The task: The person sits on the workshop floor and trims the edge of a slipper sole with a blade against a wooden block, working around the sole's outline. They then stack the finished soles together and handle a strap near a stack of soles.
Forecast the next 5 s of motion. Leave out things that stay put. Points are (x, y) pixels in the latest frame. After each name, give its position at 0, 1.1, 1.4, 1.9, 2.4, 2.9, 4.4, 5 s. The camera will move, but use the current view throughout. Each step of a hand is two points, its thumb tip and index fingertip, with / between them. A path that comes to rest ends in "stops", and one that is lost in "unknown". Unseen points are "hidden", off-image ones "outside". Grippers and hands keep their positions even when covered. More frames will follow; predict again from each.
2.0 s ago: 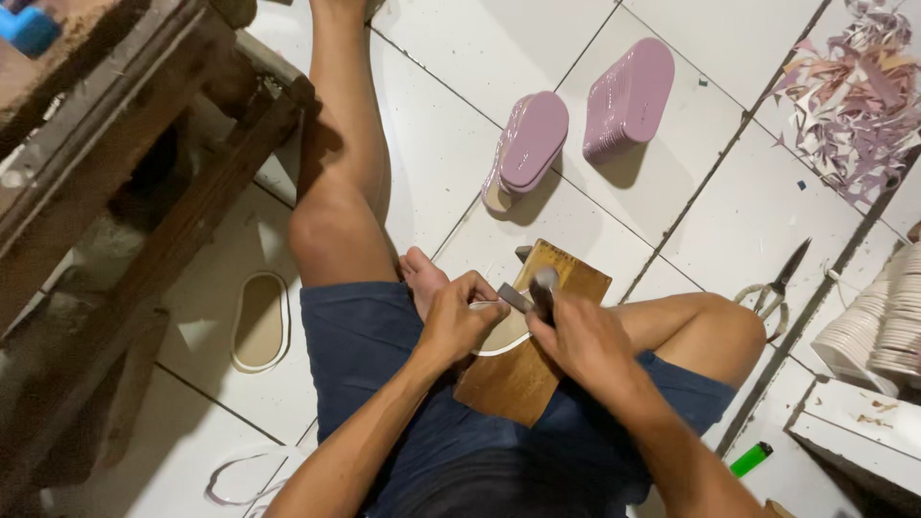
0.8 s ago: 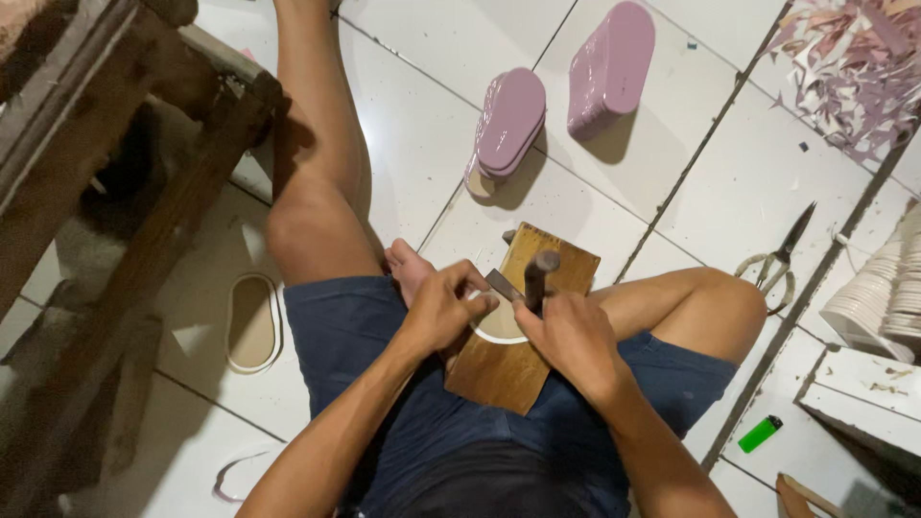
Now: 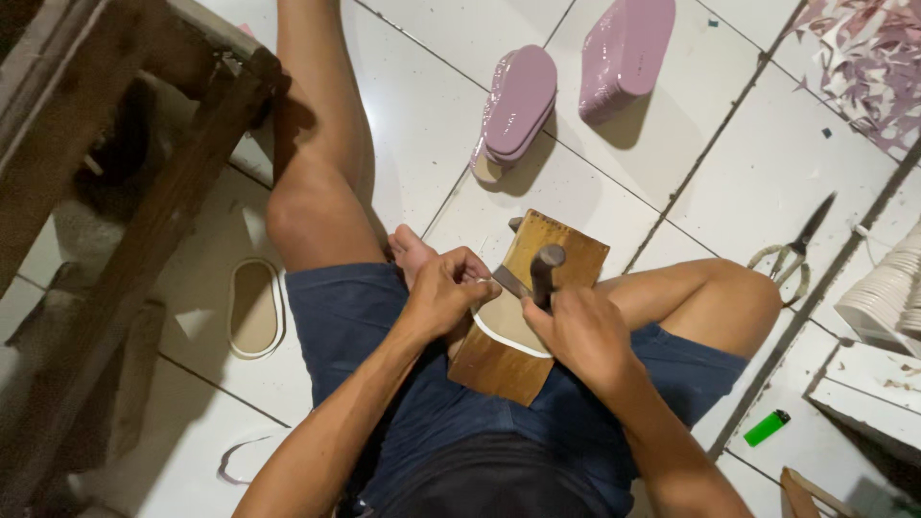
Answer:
dark metal cobbler's hammer: (540, 278) (547, 272) (548, 261) (554, 268) (563, 254) (563, 244) (561, 238) (566, 260)
pink and beige slipper sole: (509, 324) (506, 329) (504, 326) (502, 322) (501, 314) (504, 306) (535, 286) (535, 293)
left hand: (496, 288)/(487, 280) (506, 280)/(499, 275) (505, 284)/(499, 274) (507, 285)/(498, 266) (512, 290)/(505, 276) (519, 284)/(512, 273) (527, 277)/(523, 263) (533, 272)/(524, 263)
right hand: (523, 301)/(555, 309) (533, 293)/(569, 308) (538, 285)/(568, 299) (541, 293)/(572, 304) (552, 277)/(574, 277) (546, 277)/(572, 292) (559, 270)/(583, 267) (563, 285)/(579, 288)

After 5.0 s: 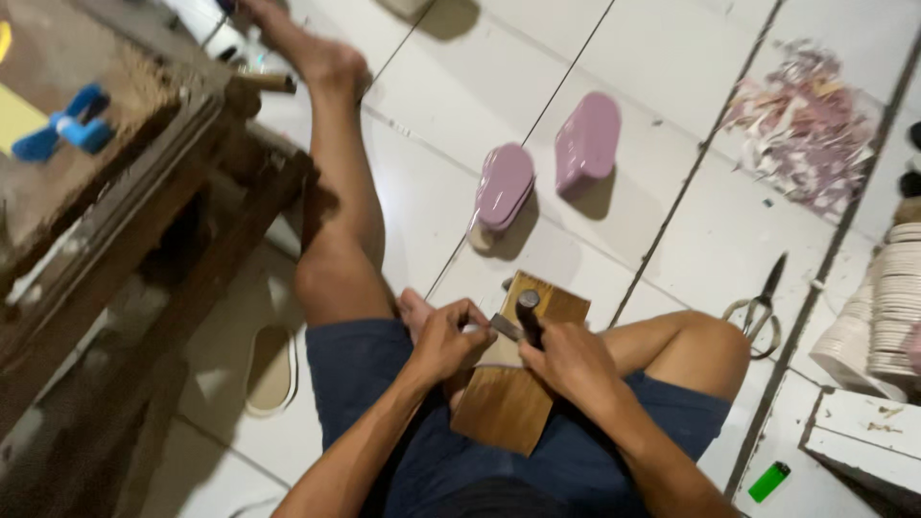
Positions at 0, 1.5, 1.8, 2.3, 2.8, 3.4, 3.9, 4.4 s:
pink and beige slipper sole: (499, 351) (512, 374) (511, 376) (516, 385) (510, 391) (500, 390) (491, 387) (485, 385)
left hand: (496, 330)/(488, 323) (493, 353)/(485, 345) (488, 358)/(480, 349) (490, 354)/(480, 350) (491, 346)/(490, 342) (489, 359)/(482, 350) (492, 353)/(488, 346) (495, 350)/(489, 346)
right hand: (525, 342)/(541, 346) (516, 349)/(539, 362) (520, 356)/(553, 375) (518, 353)/(548, 368) (520, 356)/(548, 367) (525, 352)/(554, 362) (519, 345)/(543, 356) (522, 351)/(549, 368)

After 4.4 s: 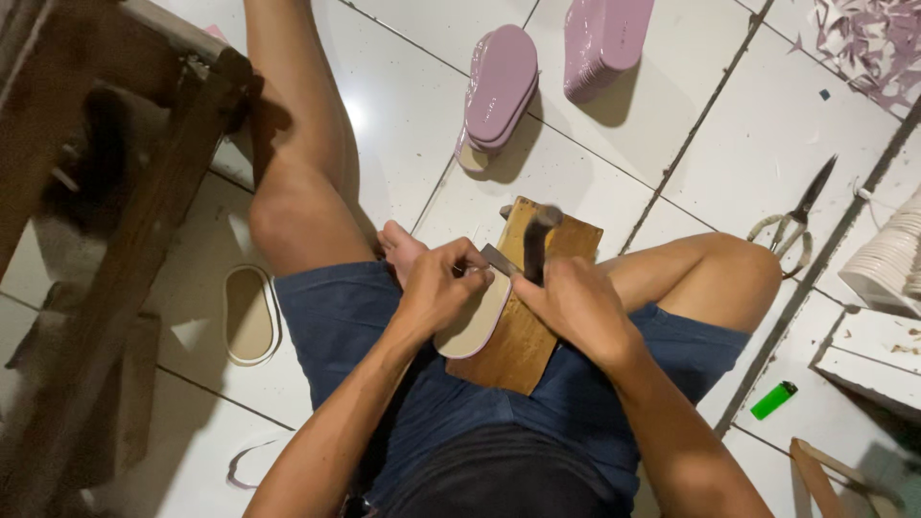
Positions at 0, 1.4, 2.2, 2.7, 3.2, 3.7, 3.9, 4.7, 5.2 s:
dark metal cobbler's hammer: (534, 246) (531, 248) (589, 335) (551, 293) (552, 275) (548, 337) (572, 314) (560, 309) (545, 346)
pink and beige slipper sole: (476, 315) (490, 295) (498, 291) (491, 296) (496, 297) (498, 295) (486, 274) (502, 295) (499, 304)
left hand: (487, 277)/(479, 272) (486, 290)/(479, 263) (485, 305)/(489, 274) (489, 293)/(486, 275) (496, 293)/(490, 265) (490, 288)/(483, 263) (478, 264)/(467, 247) (504, 296)/(469, 291) (502, 299)/(470, 302)
right hand: (516, 279)/(548, 295) (529, 283)/(548, 277) (596, 348)/(560, 300) (535, 307)/(537, 264) (535, 290)/(533, 256) (536, 340)/(531, 303) (560, 327)/(556, 287) (547, 318)/(546, 274) (529, 359)/(531, 314)

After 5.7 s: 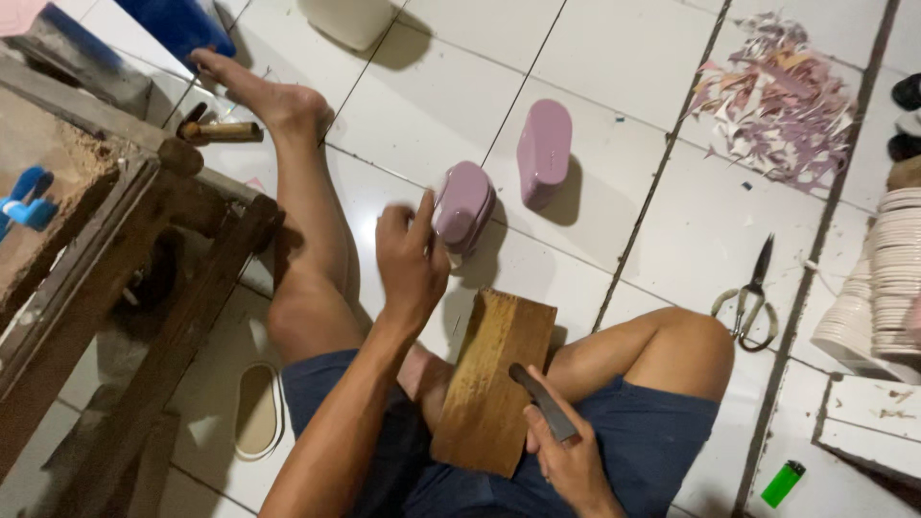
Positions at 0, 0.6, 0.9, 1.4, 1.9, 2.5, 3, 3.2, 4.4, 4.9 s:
dark metal cobbler's hammer: (544, 403) (545, 414) (533, 396) (533, 376) (620, 385) (547, 323) (481, 289) (460, 288) (514, 348) (515, 338)
beige slipper sole with white rim: (258, 410) (258, 410) (258, 410) (249, 395) (497, 347) (478, 361) (479, 362) (487, 361) (493, 370) (493, 375)
left hand: (430, 234)/(431, 193) (437, 276)/(419, 240) (278, 386)/(238, 374) (281, 399)/(232, 390) (502, 365)/(483, 323) (480, 362)/(485, 325) (475, 357)/(473, 340) (480, 355)/(476, 341) (487, 360)/(476, 345) (483, 366)/(474, 352)
right hand: (530, 414)/(532, 373) (548, 392)/(517, 388) (522, 409)/(513, 379) (515, 384)/(509, 363) (597, 378)/(582, 370) (524, 351)/(549, 356) (487, 314)/(505, 303) (489, 322)/(504, 315) (508, 362)/(531, 357) (509, 361)/(533, 354)

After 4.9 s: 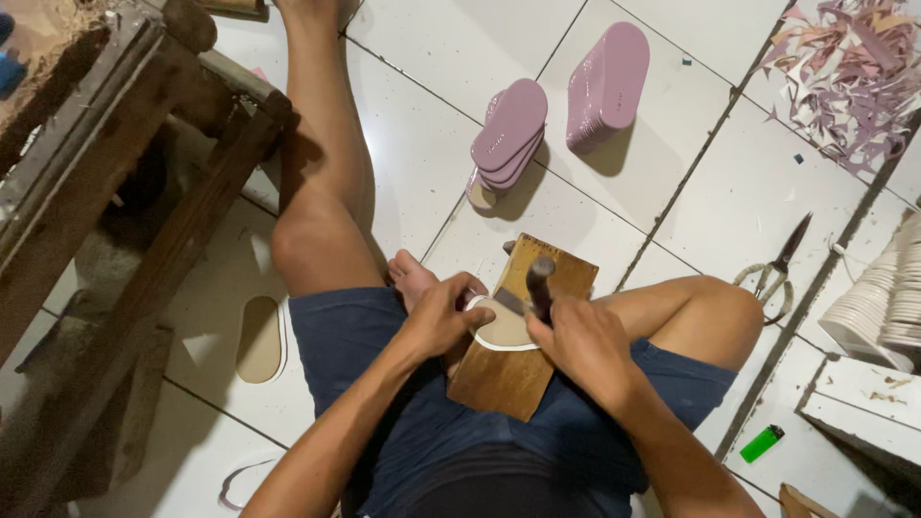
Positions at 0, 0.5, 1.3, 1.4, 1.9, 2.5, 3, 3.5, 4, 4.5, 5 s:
beige slipper sole with white rim: (505, 325) (508, 329) (509, 344) (510, 345) (498, 353) (492, 350) (487, 347) (484, 345) (485, 340) (491, 329) (503, 323)
right hand: (527, 314)/(552, 309) (522, 308)/(553, 321) (521, 311)/(549, 318) (518, 309)/(546, 318) (519, 318)/(551, 329) (525, 310)/(556, 319) (521, 307)/(549, 314) (523, 314)/(554, 321) (528, 316)/(550, 317) (530, 304)/(556, 306) (527, 302)/(554, 310)

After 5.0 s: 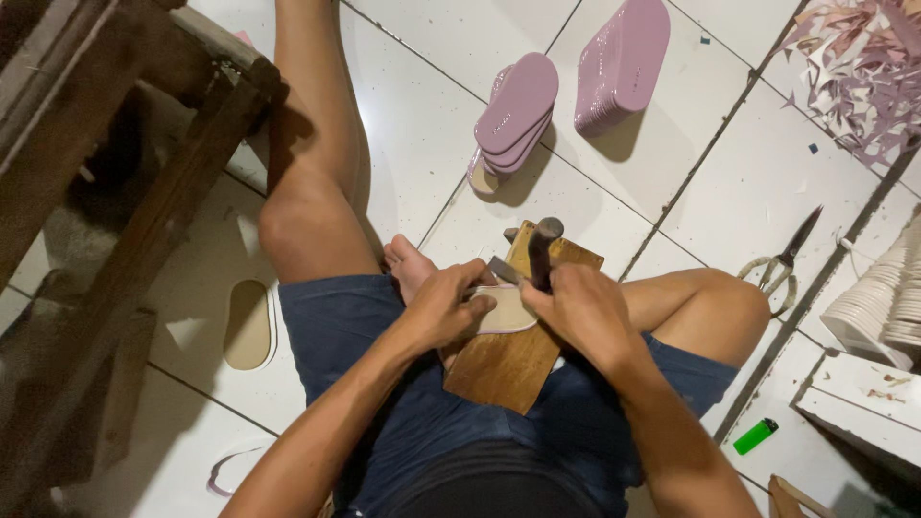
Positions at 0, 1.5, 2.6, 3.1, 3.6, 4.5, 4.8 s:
dark metal cobbler's hammer: (537, 256) (536, 293) (534, 284) (534, 290) (540, 275) (538, 264) (544, 281)
beige slipper sole with white rim: (499, 309) (501, 319) (509, 338) (499, 343) (492, 340) (477, 332) (476, 330)
right hand: (525, 288)/(553, 297) (524, 311)/(547, 312) (517, 309)/(548, 323) (520, 315)/(554, 323) (526, 303)/(562, 315) (520, 298)/(547, 308) (527, 309)/(562, 323)

